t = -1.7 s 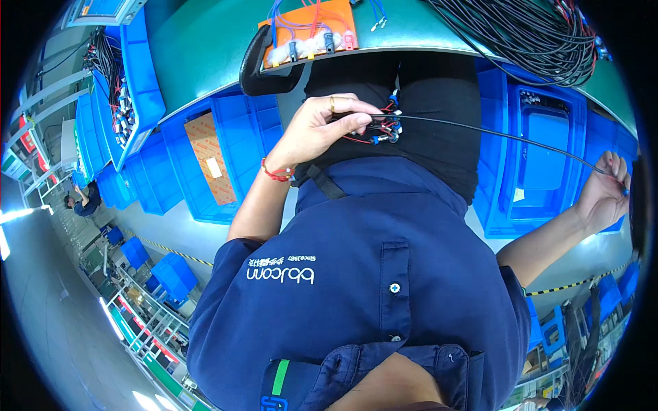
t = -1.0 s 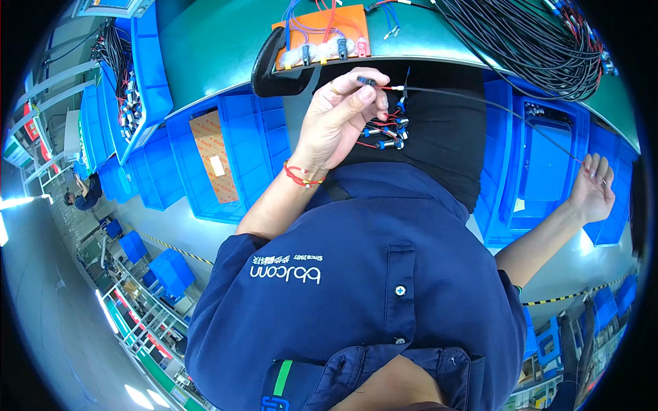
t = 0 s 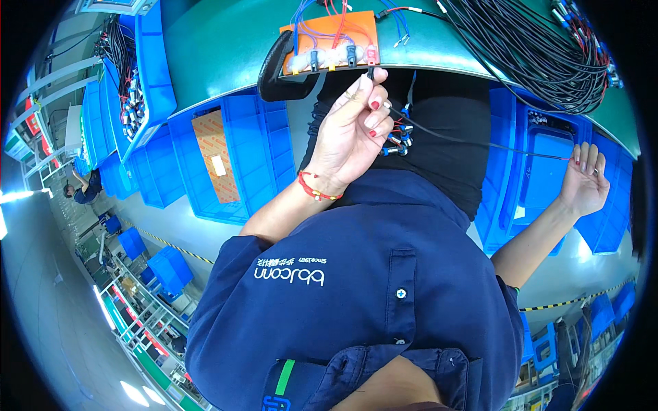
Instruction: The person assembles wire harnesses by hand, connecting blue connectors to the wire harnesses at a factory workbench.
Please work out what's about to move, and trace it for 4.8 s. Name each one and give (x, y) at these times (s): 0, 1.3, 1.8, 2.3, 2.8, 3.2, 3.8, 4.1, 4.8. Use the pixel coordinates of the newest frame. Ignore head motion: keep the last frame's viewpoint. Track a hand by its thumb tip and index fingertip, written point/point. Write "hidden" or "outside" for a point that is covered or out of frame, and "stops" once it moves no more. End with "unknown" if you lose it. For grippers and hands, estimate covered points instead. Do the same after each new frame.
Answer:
black wire harness with blue connector: (478, 144) (529, 105) hidden hidden hidden hidden hidden hidden hidden
black wire harness with blue connector: hidden hidden hidden (397, 129) (458, 108) (488, 146) (474, 160) (470, 145) (471, 148)
left hand: (362, 79)/(384, 75) outside (378, 121)/(380, 110) (403, 137)/(406, 132) (382, 113)/(393, 103) (380, 126)/(387, 117) (367, 95)/(385, 86) (374, 84)/(384, 80) (379, 78)/(381, 77)

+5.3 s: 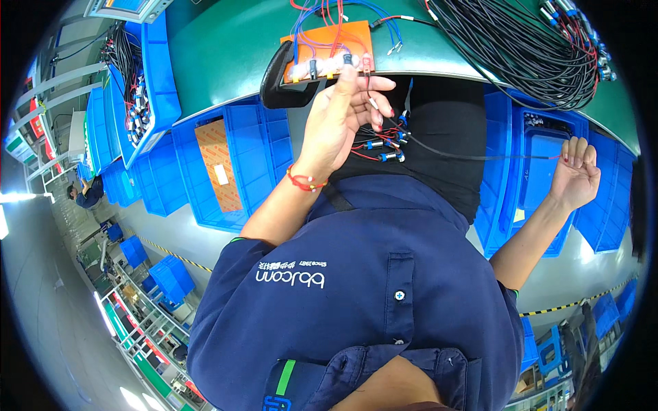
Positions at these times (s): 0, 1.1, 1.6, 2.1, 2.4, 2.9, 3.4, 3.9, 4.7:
black wire harness with blue connector: (463, 157) (515, 99) hidden hidden hidden hidden hidden hidden hidden
black wire harness with blue connector: hidden hidden hidden hidden (391, 127) (476, 120) (471, 114) (468, 134) (469, 128)
left hand: (348, 67)/(388, 89) outside (367, 136)/(368, 127) (387, 138)/(387, 134) (402, 135)/(408, 127) (357, 108)/(365, 100) (347, 100)/(372, 90) (361, 83)/(383, 91) (357, 79)/(377, 75)

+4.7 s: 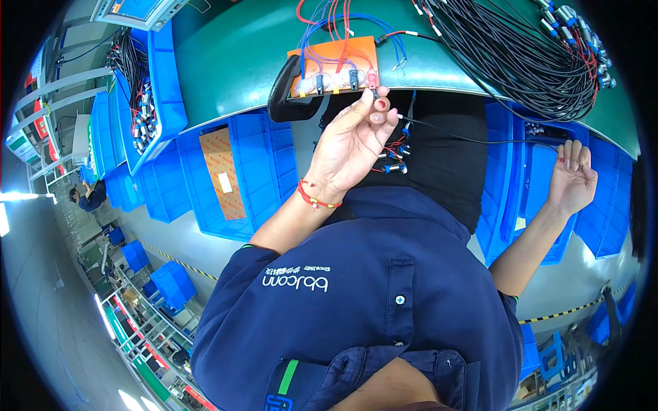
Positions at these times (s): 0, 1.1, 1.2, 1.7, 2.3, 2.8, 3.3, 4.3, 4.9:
black wire harness with blue connector: (471, 141) (468, 140) (470, 141) (469, 136) (468, 155) (474, 168) (515, 96) (521, 110) hidden
large bundle of black wire harnesses: (519, 68) (519, 68) (519, 68) (519, 68) (519, 68) (519, 68) (519, 68) (519, 68) (550, 61)
left hand: (362, 93)/(381, 90) (374, 104)/(392, 107) (376, 105)/(394, 109) (375, 100)/(394, 101) (366, 87)/(396, 99) (380, 109)/(397, 134) outside (500, 100)/(520, 36) (526, 62)/(536, 24)

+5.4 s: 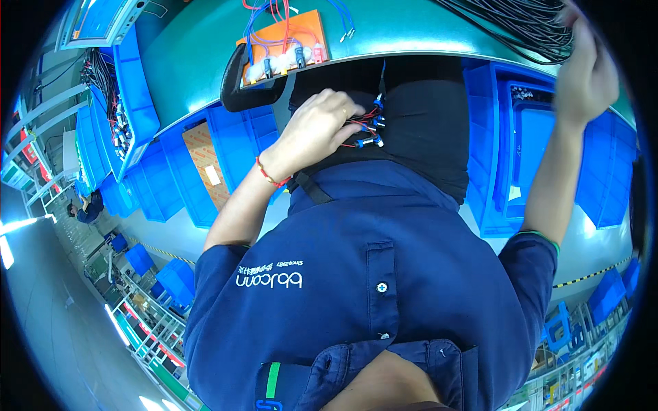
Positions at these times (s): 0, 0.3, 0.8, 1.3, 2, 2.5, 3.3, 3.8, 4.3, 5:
black wire harness with blue connector: hidden (358, 127) (418, 82) (444, 108) (428, 128) (433, 132) (497, 65) hidden hidden hidden
left hand: (357, 127)/(359, 112) (352, 123)/(351, 119) (319, 103)/(329, 90) (324, 97)/(338, 85) (334, 78)/(333, 84) (318, 65)/(352, 69) outside (363, 107)/(371, 92) (357, 122)/(354, 117) (325, 109)/(334, 96)

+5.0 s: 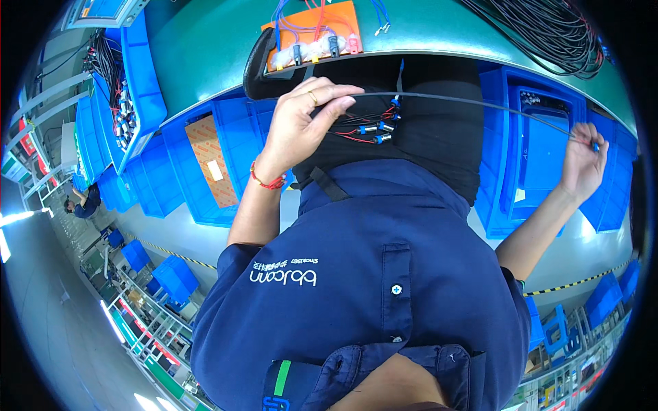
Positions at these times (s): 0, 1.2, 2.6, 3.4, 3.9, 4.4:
black wire harness with blue connector: (452, 99) (457, 120) (464, 151) (539, 61) hidden hidden
left hand: (350, 103)/(359, 90) (340, 81)/(363, 69) (356, 52)/(387, 66) outside (370, 123)/(369, 112) (372, 121)/(367, 117)
right hand: (605, 143)/(597, 143) (588, 150)/(585, 145) unknown

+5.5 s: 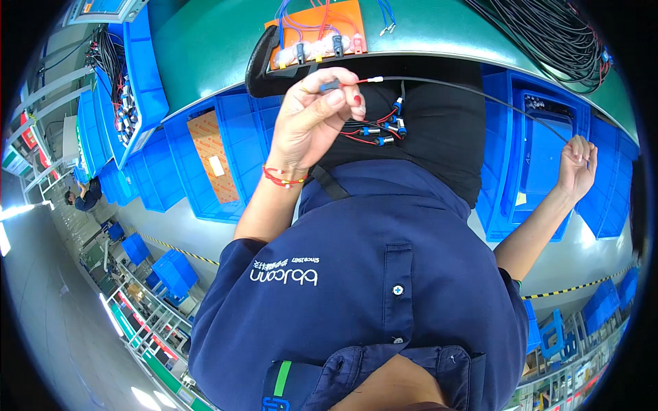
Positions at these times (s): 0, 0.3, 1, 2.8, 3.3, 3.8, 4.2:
black wire harness with blue connector: (463, 88) (458, 128) (462, 146) (528, 64) hidden hidden hidden
black wire harness with blue connector: hidden hidden hidden hidden hidden (380, 121) (429, 95)
left hand: (334, 95)/(353, 73) (351, 72)/(375, 74) (357, 64)/(369, 66) (434, 9)/outside (371, 128)/(371, 117) (391, 130)/(395, 124) (377, 105)/(387, 95)
right hand: (598, 155)/(593, 154) (590, 163)/(588, 153) (586, 150)/(583, 144) unknown

